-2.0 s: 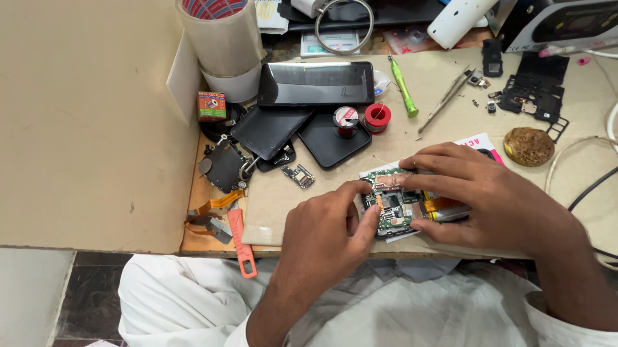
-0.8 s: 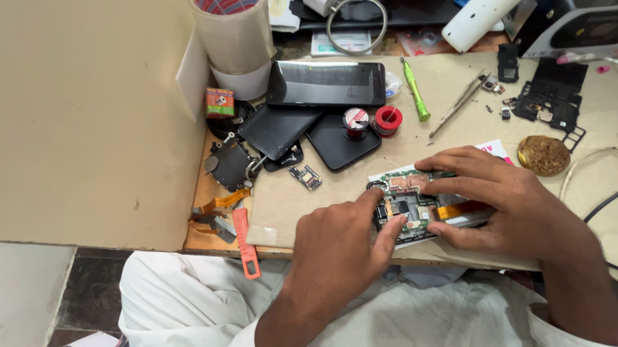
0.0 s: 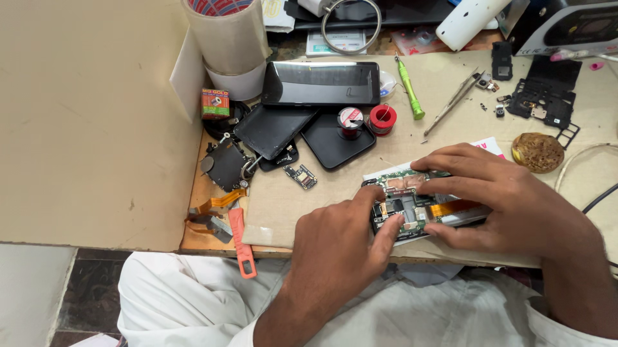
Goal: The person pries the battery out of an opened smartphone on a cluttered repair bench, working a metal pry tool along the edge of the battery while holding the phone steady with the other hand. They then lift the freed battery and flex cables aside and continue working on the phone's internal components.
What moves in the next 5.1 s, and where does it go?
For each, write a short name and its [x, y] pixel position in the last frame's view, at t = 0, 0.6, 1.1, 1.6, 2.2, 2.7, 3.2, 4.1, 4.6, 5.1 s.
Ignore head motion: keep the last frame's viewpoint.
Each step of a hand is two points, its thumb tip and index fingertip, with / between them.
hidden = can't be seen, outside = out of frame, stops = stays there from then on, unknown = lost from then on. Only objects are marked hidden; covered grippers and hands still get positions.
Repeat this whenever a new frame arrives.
opened smartphone: [432, 202] [430, 204] [425, 202] [419, 196] [417, 192] [420, 188] [415, 181] [425, 177] [422, 178] [425, 182]
green phone motherboard: [401, 204] [399, 209] [397, 209] [393, 206] [397, 204] [397, 204] [397, 204] [392, 199] [393, 191] [398, 191]
left hand: [398, 223]/[379, 200] [396, 230]/[384, 195] [386, 253]/[371, 169] [381, 250]/[362, 161] [365, 191]/[357, 161] [370, 165]/[365, 165] [373, 154]/[367, 152] [372, 176]/[370, 146] [387, 195]/[387, 133] [387, 189]/[394, 126]
right hand: [436, 231]/[417, 188] [424, 236]/[406, 187] [422, 236]/[395, 191] [426, 236]/[391, 192] [439, 184]/[431, 152] [421, 175]/[420, 160] [414, 173]/[416, 157] [394, 223]/[405, 196] [410, 202]/[421, 181] [438, 194]/[431, 170]

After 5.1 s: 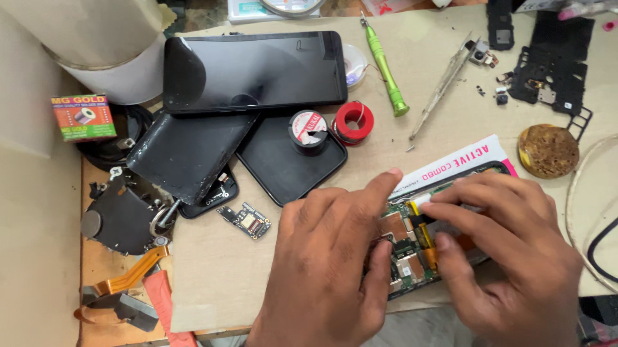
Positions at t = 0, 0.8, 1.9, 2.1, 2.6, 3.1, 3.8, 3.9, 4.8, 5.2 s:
opened smartphone: [435, 234] [442, 242] [447, 235] stops
metal tweezers: [445, 87] [445, 87] [503, 200] [487, 212] [475, 207] [465, 214] [459, 218] [459, 218] [460, 223] [459, 225]
left hand: [383, 247]/[392, 167] [379, 256]/[390, 174] [378, 252]/[385, 181] [379, 253]/[387, 180] [383, 251]/[390, 180] [382, 252]/[391, 184] stops
right hand: [445, 235]/[435, 205] [434, 199]/[412, 181] [570, 200]/[602, 164] [548, 211]/[574, 195] [526, 206]/[555, 197] [497, 227]/[491, 200] [505, 253]/[469, 213] [495, 248]/[470, 209] [469, 234]/[471, 211] [473, 232]/[476, 212]

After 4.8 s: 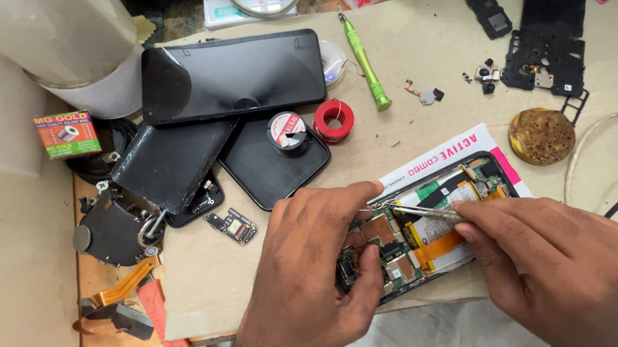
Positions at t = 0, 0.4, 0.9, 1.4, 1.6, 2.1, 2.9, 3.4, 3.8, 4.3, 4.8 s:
opened smartphone: [428, 229] [427, 229] [427, 230] [428, 235] [426, 226] [423, 216] [413, 243] [423, 244] [430, 241] [425, 242] [430, 219]
metal tweezers: [456, 216] [455, 217] [457, 206] [418, 218] [419, 216] [433, 219] [403, 287] outside outside outside outside
green phone motherboard: [379, 252] [378, 251] [380, 252] [377, 257] [379, 243] [371, 237] [358, 262] [362, 280] [373, 265] [375, 258] [369, 240]
left hand: [366, 257]/[369, 184] [366, 255]/[371, 184] [365, 258]/[377, 186] [365, 260]/[360, 175] [365, 253]/[356, 166] [367, 224]/[359, 161] [343, 295]/[297, 191] [379, 340]/[384, 249] [380, 334]/[387, 281] [379, 328]/[388, 272] [376, 293]/[386, 261]
right hand: [463, 227]/[463, 203] [465, 225]/[467, 204] [472, 217]/[475, 191] [436, 227]/[416, 192] [434, 226]/[421, 195] [428, 215]/[429, 188] [411, 277]/[373, 235] [447, 318]/[433, 295] [416, 311]/[405, 284] [444, 315]/[438, 295] [444, 294]/[421, 274]

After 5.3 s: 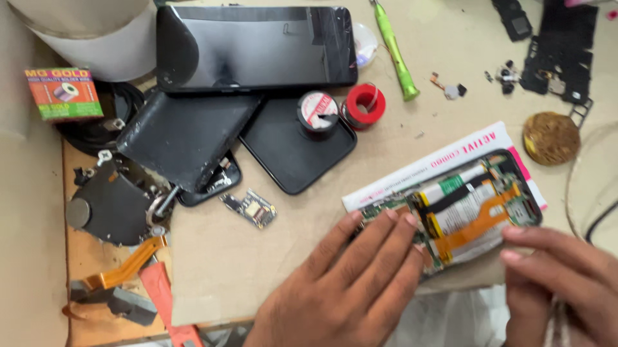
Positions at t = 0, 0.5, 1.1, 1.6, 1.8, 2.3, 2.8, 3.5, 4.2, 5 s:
opened smartphone: [446, 218] [453, 239] [448, 233] [445, 226] stops
metal tweezers: [558, 323] outside [461, 324] [481, 329] [484, 328] [483, 331] [481, 326] [473, 326] [479, 327] [454, 314]
green phone motherboard: [394, 235] [397, 254] [397, 251] [393, 246] [392, 244] [391, 245] [392, 245] [398, 246] stops
left hand: [397, 284]/[408, 249] [405, 308]/[421, 278] [399, 313]/[422, 275] [398, 309]/[418, 275] [401, 307]/[418, 273] [404, 306]/[418, 273] [401, 307]/[419, 266] [430, 304]/[424, 250] [437, 304]/[426, 245] [434, 303]/[424, 250]
right hand: [507, 265]/[511, 258] [479, 273]/[481, 259] [484, 262]/[439, 246] [476, 290]/[445, 245] [479, 284]/[449, 245] [476, 266]/[453, 247] [467, 270]/[467, 247] [482, 258]/[444, 248] [475, 264]/[450, 241] [491, 272]/[443, 241]

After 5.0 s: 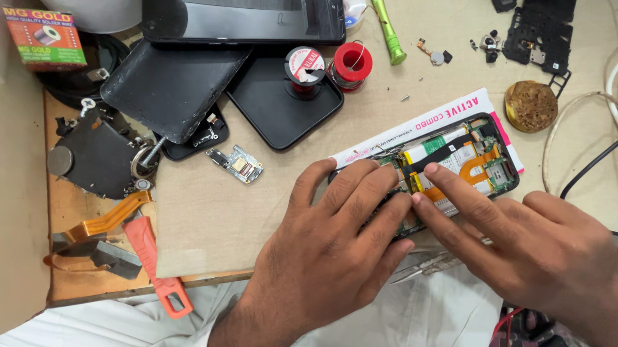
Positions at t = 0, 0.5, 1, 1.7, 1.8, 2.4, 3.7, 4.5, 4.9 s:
opened smartphone: [425, 180] [439, 189] [455, 200] [450, 197] [449, 194] [448, 189] [450, 193] [434, 183] [431, 181]
metal tweezers: [430, 267] [500, 333] [408, 323] [434, 278] [424, 272] [428, 269] [516, 254] [556, 259] [544, 257]
green phone motherboard: [377, 198] [377, 202] [378, 207] [380, 205] [381, 203] [382, 198] [378, 199] [348, 194] [348, 194]
left hand: [409, 248]/[401, 199] [412, 255]/[427, 216] [414, 262]/[418, 213] [416, 260]/[423, 219] [415, 257]/[422, 211] [417, 254]/[422, 215] [419, 254]/[416, 213] [493, 210]/[483, 169] [495, 209]/[490, 163]
right hand: [465, 228]/[421, 199] [470, 311]/[481, 290] [395, 327]/[396, 314] [445, 271]/[442, 221] [440, 266]/[431, 215] [442, 266]/[433, 214] [518, 221]/[524, 188] [547, 215]/[553, 186] [537, 218]/[540, 187]

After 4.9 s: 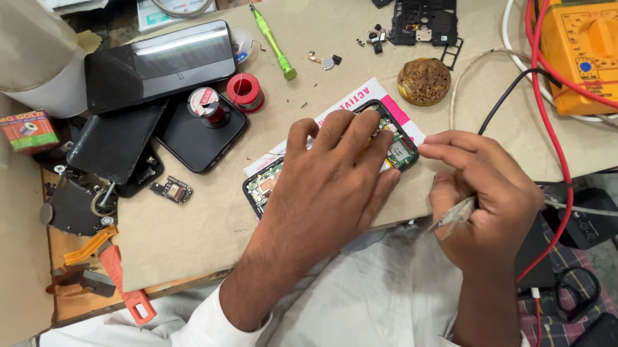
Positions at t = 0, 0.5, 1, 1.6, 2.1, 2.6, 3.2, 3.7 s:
metal tweezers: [457, 214] [416, 201] [425, 209] [463, 200] [442, 209] [407, 189] [406, 193] [407, 198]
left hand: [395, 177]/[381, 135] [384, 181]/[377, 124] [388, 183]/[376, 134] [374, 149]/[357, 124] [379, 133]/[373, 114] [382, 133]/[376, 116] [385, 134]/[379, 116] [380, 148]/[390, 121]
right hand: [448, 176]/[432, 146] [426, 170]/[409, 135] [417, 173]/[406, 143] [442, 152]/[442, 122] [435, 167]/[427, 131] [421, 173]/[405, 123] stops

